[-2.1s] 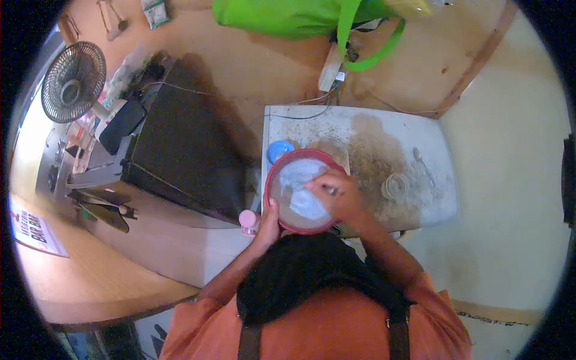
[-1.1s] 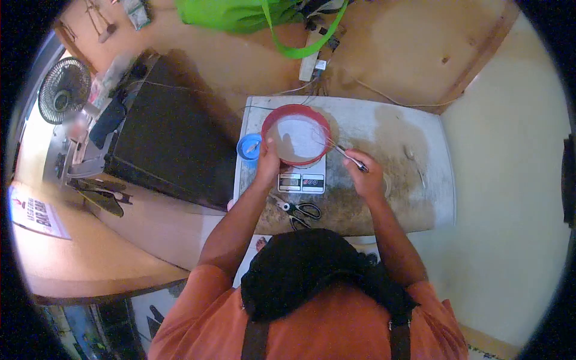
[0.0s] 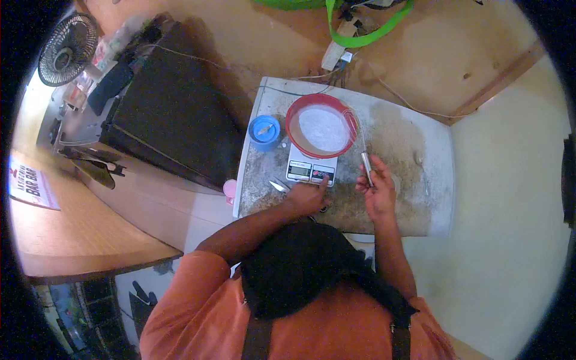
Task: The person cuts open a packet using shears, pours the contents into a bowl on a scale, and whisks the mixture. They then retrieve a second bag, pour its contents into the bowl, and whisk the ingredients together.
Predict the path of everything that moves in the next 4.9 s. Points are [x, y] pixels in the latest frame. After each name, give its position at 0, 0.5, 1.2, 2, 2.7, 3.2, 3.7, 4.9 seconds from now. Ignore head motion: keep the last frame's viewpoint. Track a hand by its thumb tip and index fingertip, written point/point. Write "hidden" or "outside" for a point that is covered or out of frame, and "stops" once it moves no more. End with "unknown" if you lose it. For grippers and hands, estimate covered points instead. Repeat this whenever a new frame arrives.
metal whisk: [363, 148] [364, 153] [378, 150] [370, 151] [361, 157] hidden hidden hidden
left hand: [327, 201]/[326, 175] [300, 140]/[304, 154] [300, 130]/[301, 138] [298, 136]/[301, 141] [285, 141]/[289, 157] [224, 273]/[221, 276] [227, 314]/[227, 311] outside
right hand: [372, 170]/[373, 155] [372, 172]/[374, 155] [387, 174]/[390, 152] [379, 172]/[382, 152] [353, 166]/[366, 153] [352, 174]/[367, 161] [197, 245]/[191, 238] [160, 326]/[160, 321]

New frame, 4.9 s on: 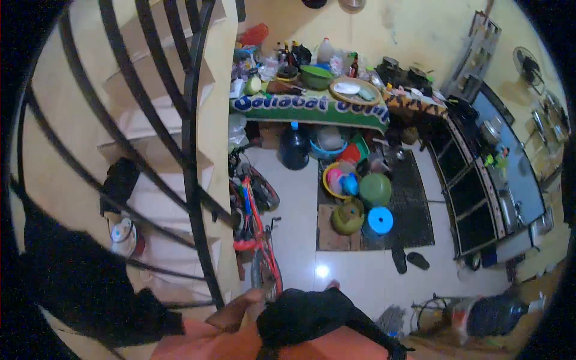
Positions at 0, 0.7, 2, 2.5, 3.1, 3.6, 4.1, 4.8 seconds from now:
yellow and green flour bag: hidden hidden hidden hidden [235, 43] [252, 50] [260, 83] [263, 141]
left hand: [263, 293]/[263, 295] [255, 117]/[253, 116] unknown
right hand: [369, 322]/[370, 325] [331, 142]/[331, 147] unknown

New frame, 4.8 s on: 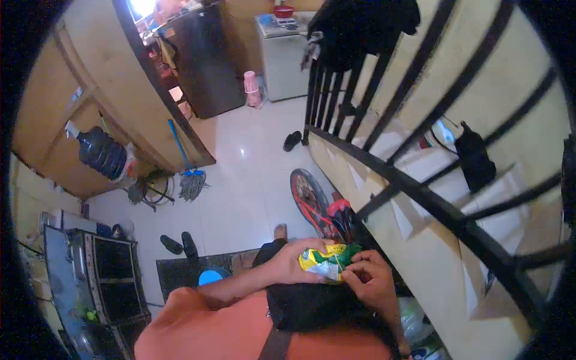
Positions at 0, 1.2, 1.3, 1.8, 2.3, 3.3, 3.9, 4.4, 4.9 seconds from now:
yellow and green flour bag: [329, 261] [226, 51] [230, 50] [255, 20] [280, 8] [283, 10] [292, 4] outside [301, 2]
left hand: [321, 276]/[325, 250] [217, 48]/[220, 52] [220, 47]/[224, 50] [240, 17]/[252, 18] [274, 5]/[272, 6] [277, 2]/[277, 4] outside outside [290, 4]/[289, 5]
right hand: [345, 273]/[351, 268] [277, 40]/[277, 42] [282, 33]/[282, 34] [303, 18]/[302, 18] [287, 10]/[283, 13] [293, 13]/[289, 17] [304, 7]/[300, 9] outside outside/[309, 0]

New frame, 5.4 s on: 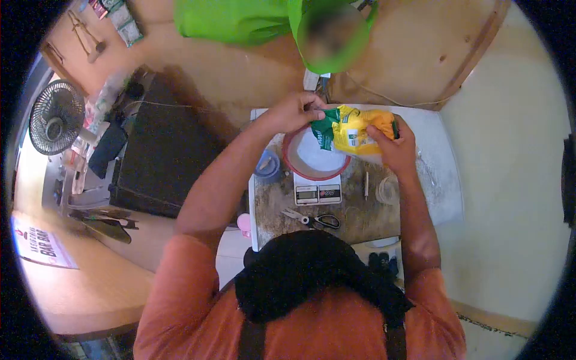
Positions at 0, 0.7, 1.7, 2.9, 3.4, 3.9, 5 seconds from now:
yellow and green flour bag: [355, 130] [344, 126] [340, 123] [337, 125] [343, 133] [343, 124] [359, 131]
left hand: [323, 118]/[326, 106] [310, 126]/[312, 124] [305, 122]/[309, 124] [306, 118]/[312, 117] [316, 127]/[322, 121] [306, 117]/[311, 118] [326, 108]/[328, 112]
right hand: [371, 128]/[380, 118] [357, 118]/[366, 103] [354, 116]/[364, 104] [356, 117]/[365, 106] [353, 119]/[362, 106] [362, 116]/[369, 104] [388, 119]/[389, 116]

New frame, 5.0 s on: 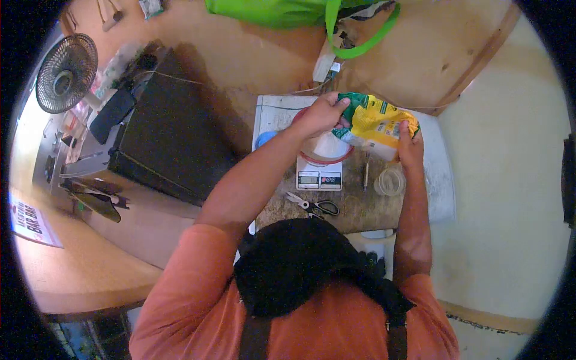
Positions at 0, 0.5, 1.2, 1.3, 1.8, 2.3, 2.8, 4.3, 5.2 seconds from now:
yellow and green flour bag: [375, 124] [377, 127] [369, 126] [365, 126] [371, 125] [374, 128] [377, 133] [375, 131] [382, 134]
left hand: [349, 100]/[350, 104] [343, 103]/[346, 106] [341, 106]/[344, 110] [338, 109]/[340, 112] [335, 99]/[337, 105] [341, 99]/[343, 104] [353, 109]/[353, 109] [348, 107]/[347, 110] [357, 108]/[357, 108]
right hand: [401, 118]/[401, 116] [386, 143]/[393, 118] [373, 135]/[381, 113] [372, 137]/[380, 116] [383, 138]/[390, 124] [388, 140]/[394, 131] [385, 143]/[393, 133] [384, 146]/[393, 135] [392, 153]/[398, 141]

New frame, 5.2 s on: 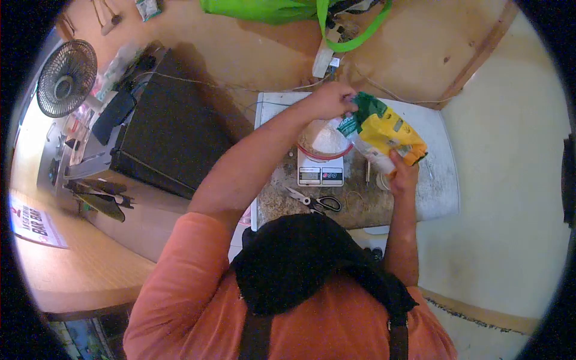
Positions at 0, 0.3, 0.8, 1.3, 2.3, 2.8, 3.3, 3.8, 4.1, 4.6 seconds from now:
yellow and green flour bag: [382, 131] [370, 125] [370, 121] [380, 126] [379, 125] [382, 132] [378, 133] [380, 126] [383, 130] [375, 129]
left hand: [357, 105]/[357, 105] [335, 109]/[335, 106] [336, 100]/[334, 100] [349, 99]/[344, 101] [347, 99]/[346, 101] [367, 101]/[361, 98] [354, 108]/[348, 106] [350, 98]/[343, 99] [358, 106]/[356, 106] [349, 108]/[346, 108]
right hand: [392, 150]/[398, 138] [381, 139]/[389, 128] [382, 134]/[389, 123] [389, 141]/[396, 130] [388, 139]/[395, 128] [392, 149]/[398, 139] [387, 143]/[396, 132] [387, 140]/[397, 130] [392, 147]/[402, 135] [383, 140]/[391, 129]

